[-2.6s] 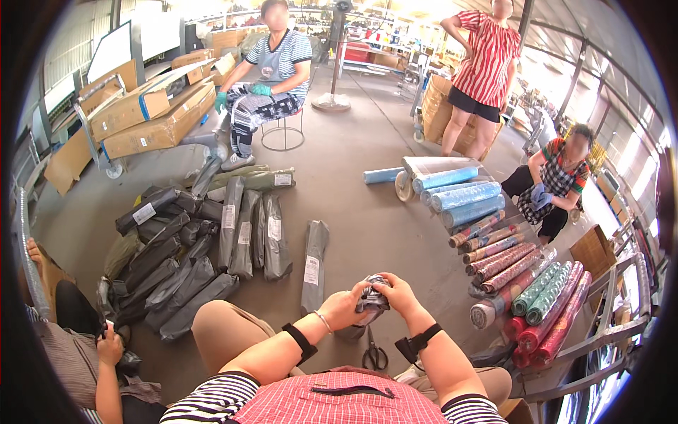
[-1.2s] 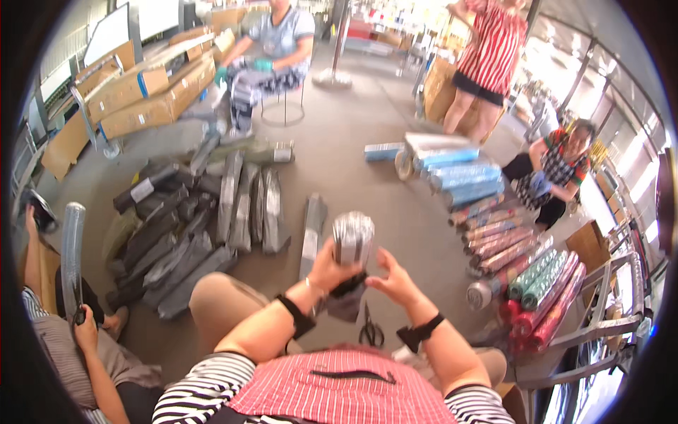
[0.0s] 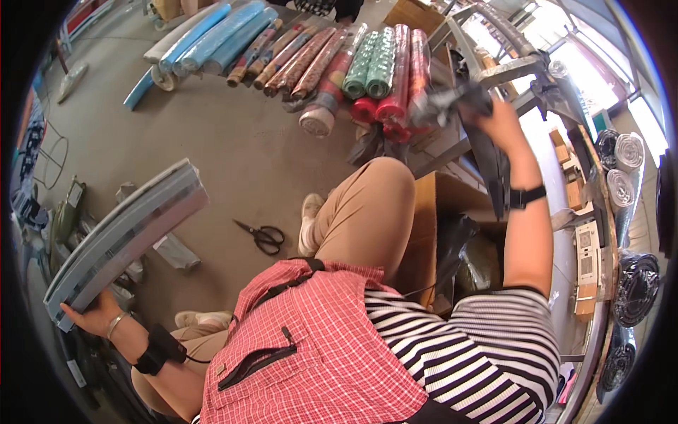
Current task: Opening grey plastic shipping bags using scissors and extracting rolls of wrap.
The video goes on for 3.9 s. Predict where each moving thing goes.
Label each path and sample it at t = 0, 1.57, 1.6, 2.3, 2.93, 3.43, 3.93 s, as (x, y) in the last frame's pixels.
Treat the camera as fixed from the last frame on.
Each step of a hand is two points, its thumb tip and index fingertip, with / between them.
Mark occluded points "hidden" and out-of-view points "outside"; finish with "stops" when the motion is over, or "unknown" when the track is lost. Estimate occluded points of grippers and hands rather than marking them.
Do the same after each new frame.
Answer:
grey striped roll of wrap: (125, 235) (103, 301) (103, 298) (145, 285) (108, 263) (109, 271) (107, 281)
left hand: (62, 301)/(64, 282) (71, 300)/(76, 278) (71, 299)/(77, 279) (69, 313)/(74, 293) (65, 340)/(39, 276) (69, 332)/(46, 276) (82, 284)/(91, 263)
right hand: (471, 113)/(472, 96) (170, 310)/(141, 268) (171, 307)/(141, 266) (228, 279)/(192, 248) (243, 239)/(191, 195) (230, 253)/(184, 211) (152, 290)/(128, 240)

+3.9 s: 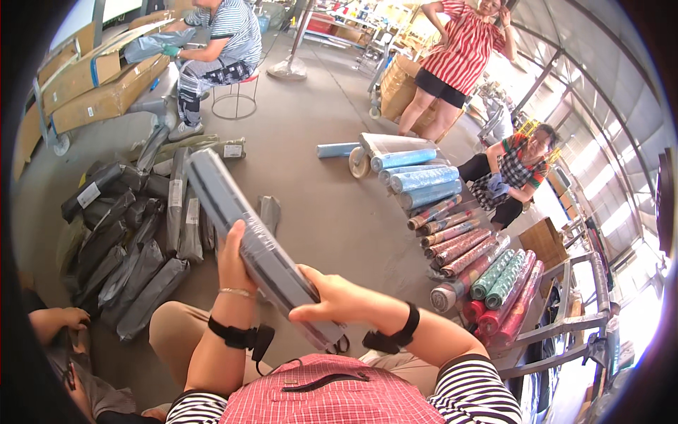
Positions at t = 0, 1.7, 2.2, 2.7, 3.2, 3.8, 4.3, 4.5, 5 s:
grey striped roll of wrap: (260, 252) (267, 268) (261, 253) (283, 228) (310, 235) (267, 246) (253, 246) stops
left hand: (235, 225)/(254, 225) (232, 219)/(254, 218) (228, 223)/(246, 223) (249, 220)/(249, 205) (233, 212)/(224, 204) (259, 215)/(261, 218) (241, 218)/(242, 220) stops
right hand: (300, 302)/(305, 256) (455, 123)/(454, 112) (291, 289)/(294, 250) (307, 284)/(301, 245) (327, 264)/(318, 252) (283, 293)/(290, 255) (284, 302)/(289, 263) (285, 303)/(289, 265) (286, 308)/(290, 268)

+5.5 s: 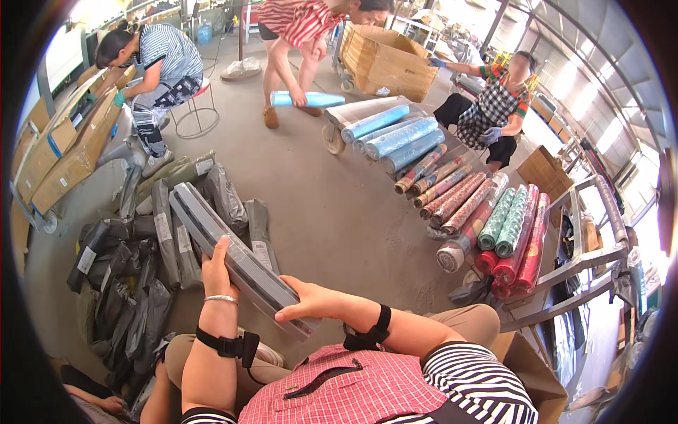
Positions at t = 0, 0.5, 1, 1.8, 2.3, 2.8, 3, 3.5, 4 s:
grey striped roll of wrap: (239, 262) (239, 263) (242, 263) (241, 263) (242, 261) (263, 221) (284, 208) (303, 215) (301, 221)
left hand: (222, 238)/(222, 238) (222, 239)/(223, 238) (225, 239)/(227, 237) (226, 239)/(227, 238) (227, 237)/(228, 236) (229, 230)/(223, 222) (234, 231)/(237, 226) (253, 236)/(261, 236) (259, 241)/(263, 235)
right hand: (280, 317)/(279, 280) (280, 317)/(277, 282) (282, 316)/(277, 282) (282, 315)/(275, 284) (283, 315)/(275, 282) (300, 280)/(288, 256) (315, 261)/(305, 244) (333, 260)/(323, 250) (330, 263)/(320, 253)

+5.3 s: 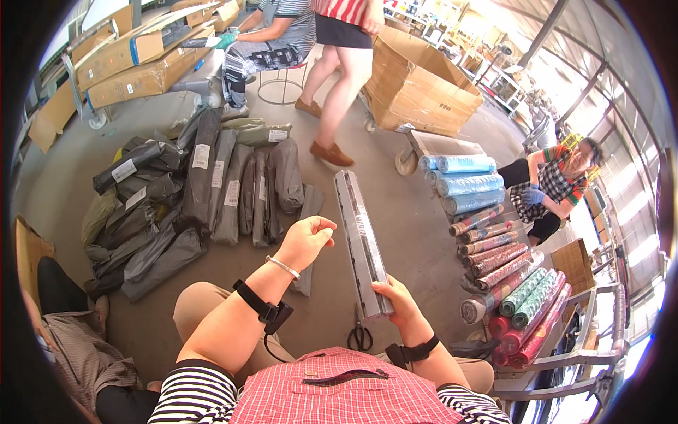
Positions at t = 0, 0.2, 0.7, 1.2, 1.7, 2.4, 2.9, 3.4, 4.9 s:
grey striped roll of wrap: (361, 243) (357, 246) (349, 249) (348, 254) (338, 244) (287, 231) (288, 261) (288, 262) (372, 221)
right hand: (376, 283)/(368, 276) (373, 285)/(365, 278) (366, 289)/(358, 281) (367, 293)/(358, 286) (367, 303)/(359, 279) (335, 330)/(337, 276) (371, 335)/(334, 304) (365, 327)/(334, 309) (394, 282)/(378, 269)

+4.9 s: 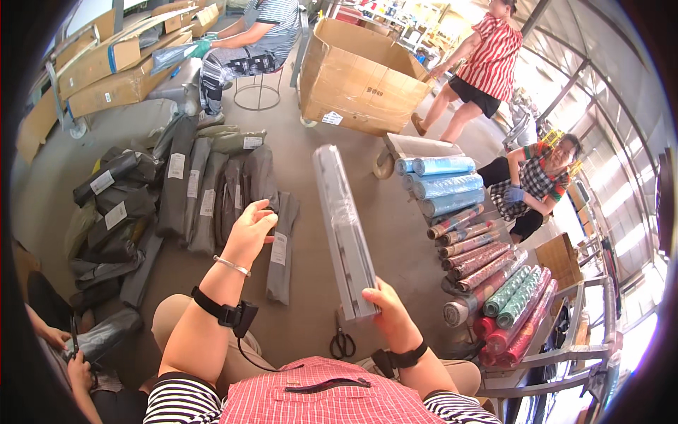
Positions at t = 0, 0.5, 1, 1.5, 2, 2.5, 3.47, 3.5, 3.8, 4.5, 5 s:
grey striped roll of wrap: (343, 230) (331, 265) (333, 270) (336, 269) (335, 273) (333, 273) (333, 273) (333, 273) (334, 273) (337, 256) (406, 223)
left hand: (273, 215)/(269, 202) (278, 225)/(278, 214) (284, 229)/(285, 220) (289, 233)/(288, 225) (291, 235)/(292, 226) (292, 238)/(293, 229) (294, 240)/(293, 232) (294, 240)/(293, 232) (294, 240)/(294, 231) (292, 236)/(292, 228) (280, 236)/(283, 229)
right hand: (368, 291)/(352, 278) (353, 294)/(338, 295) (350, 298)/(339, 298) (354, 296)/(342, 297) (351, 298)/(341, 299) (349, 301)/(338, 301) (349, 301)/(337, 302) (349, 301)/(337, 301) (350, 301)/(337, 302) (357, 288)/(342, 287) (424, 265)/(408, 257)

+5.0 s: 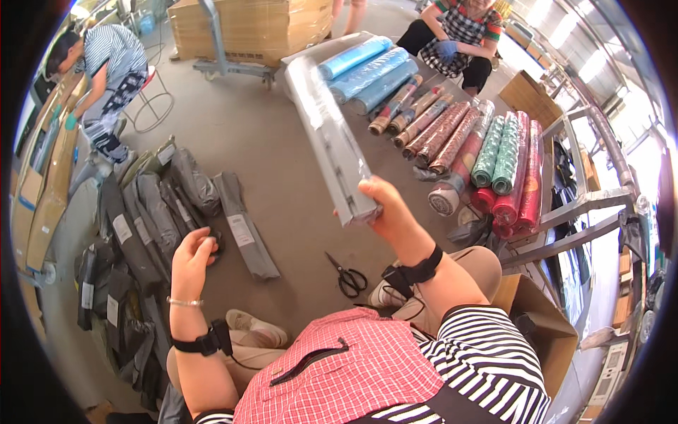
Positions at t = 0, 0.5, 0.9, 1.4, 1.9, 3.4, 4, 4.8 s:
grey striped roll of wrap: (332, 140) (414, 106) stops
black scissors: (346, 277) (346, 277) (346, 277) (346, 277) (347, 277) (308, 268) (291, 282) (285, 284)
left hand: (208, 240)/(210, 229) (220, 248)/(219, 239) (231, 241)/(228, 233) (182, 240)/(185, 228) (137, 300)/(134, 292) (264, 272)/(263, 277) (261, 272)/(265, 274) (257, 277)/(258, 279)
right hand: (366, 181)/(346, 180) (416, 119)/(408, 120) (384, 118)/(384, 119) (324, 248)/(324, 251) (351, 286)/(356, 283) (305, 279)/(314, 278) (286, 280)/(302, 296) (280, 284)/(296, 298)

